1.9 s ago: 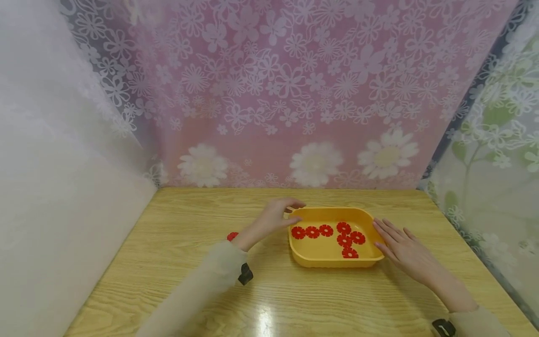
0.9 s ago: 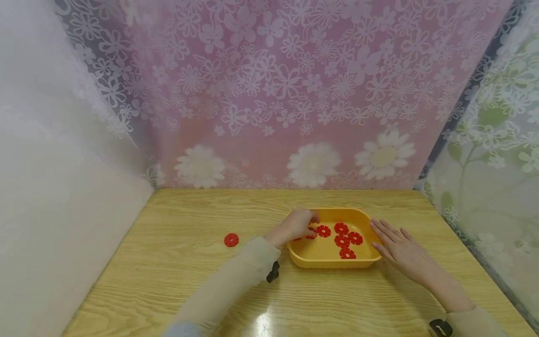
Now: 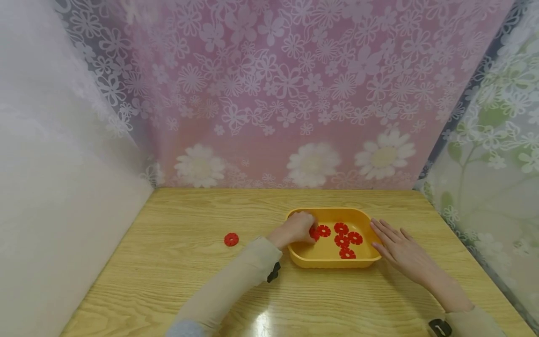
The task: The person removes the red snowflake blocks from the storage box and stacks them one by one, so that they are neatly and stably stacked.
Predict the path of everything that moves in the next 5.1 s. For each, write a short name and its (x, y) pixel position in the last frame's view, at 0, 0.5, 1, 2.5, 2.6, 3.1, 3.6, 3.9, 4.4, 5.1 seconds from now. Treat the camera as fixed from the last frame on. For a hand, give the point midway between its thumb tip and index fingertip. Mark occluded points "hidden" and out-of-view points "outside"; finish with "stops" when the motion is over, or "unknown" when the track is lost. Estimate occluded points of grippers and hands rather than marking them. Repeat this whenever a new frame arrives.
red snowflake block: (313, 234) (318, 230) (317, 226) (275, 216) (271, 215) (252, 215) (239, 217) (234, 220) (230, 230) (229, 236)
left hand: (321, 236) (330, 232) (327, 228) (285, 216) (280, 215) (261, 215) (249, 217) (244, 221) (239, 230) (240, 238)

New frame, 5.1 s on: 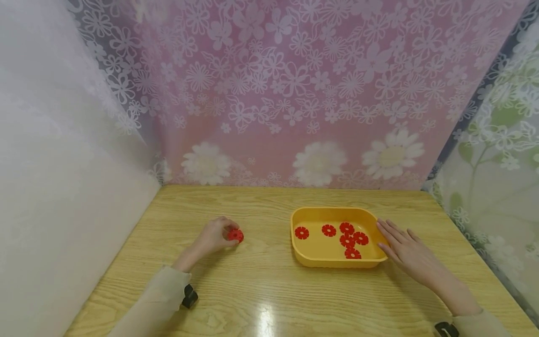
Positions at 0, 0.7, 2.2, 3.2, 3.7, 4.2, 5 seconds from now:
left hand: (245, 236) (246, 236) (253, 210) (306, 210) (319, 219) (318, 229) (310, 234)

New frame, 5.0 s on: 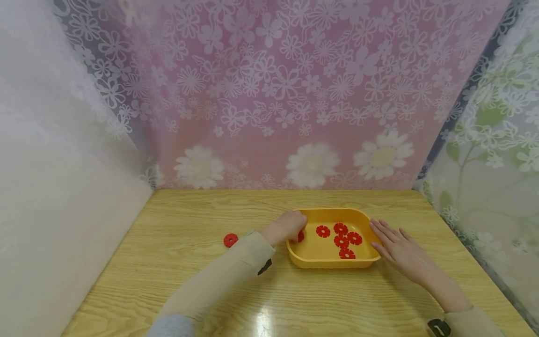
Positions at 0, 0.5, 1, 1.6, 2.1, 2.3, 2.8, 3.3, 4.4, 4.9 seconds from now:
red snowflake block: (298, 236) (309, 232) (313, 229) (305, 224) (284, 218) (272, 215) (247, 216) (234, 221) (230, 237) (230, 238)
left hand: (304, 235) (317, 235) (322, 232) (314, 226) (293, 219) (281, 217) (256, 217) (244, 223) (239, 238) (239, 239)

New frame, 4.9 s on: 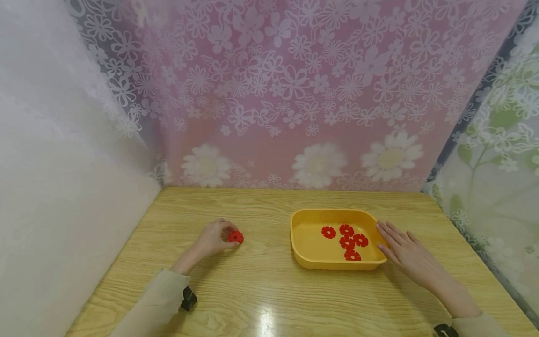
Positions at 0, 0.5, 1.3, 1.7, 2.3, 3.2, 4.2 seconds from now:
left hand: (244, 238) (245, 239) (245, 231) (249, 218) (271, 209) (331, 221) (340, 235)

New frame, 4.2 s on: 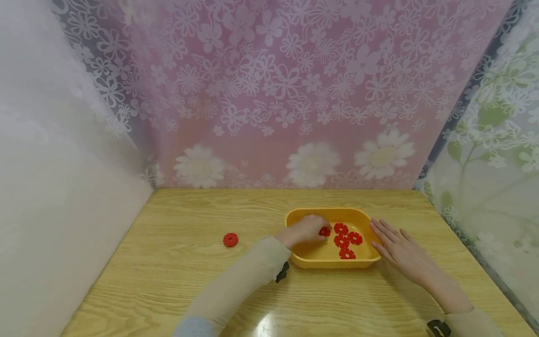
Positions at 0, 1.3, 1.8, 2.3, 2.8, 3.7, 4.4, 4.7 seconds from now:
red snowflake block: (324, 231) (325, 237) (326, 231) (317, 224) (298, 217) (255, 211) (235, 218) (231, 223)
left hand: (334, 234) (331, 238) (333, 232) (325, 225) (307, 218) (264, 212) (244, 219) (239, 224)

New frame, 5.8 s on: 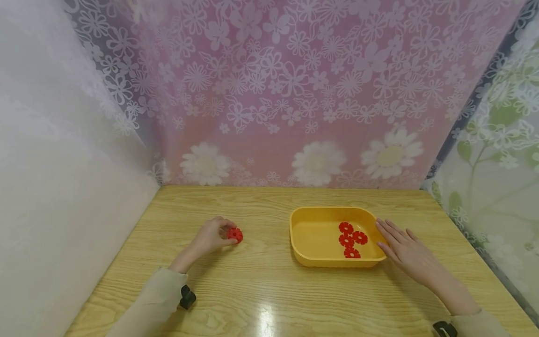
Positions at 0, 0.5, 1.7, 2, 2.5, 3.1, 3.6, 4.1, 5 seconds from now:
left hand: (243, 235) (243, 236) (243, 220) (250, 214) (278, 208) (323, 214) (351, 233) (363, 248) (357, 254)

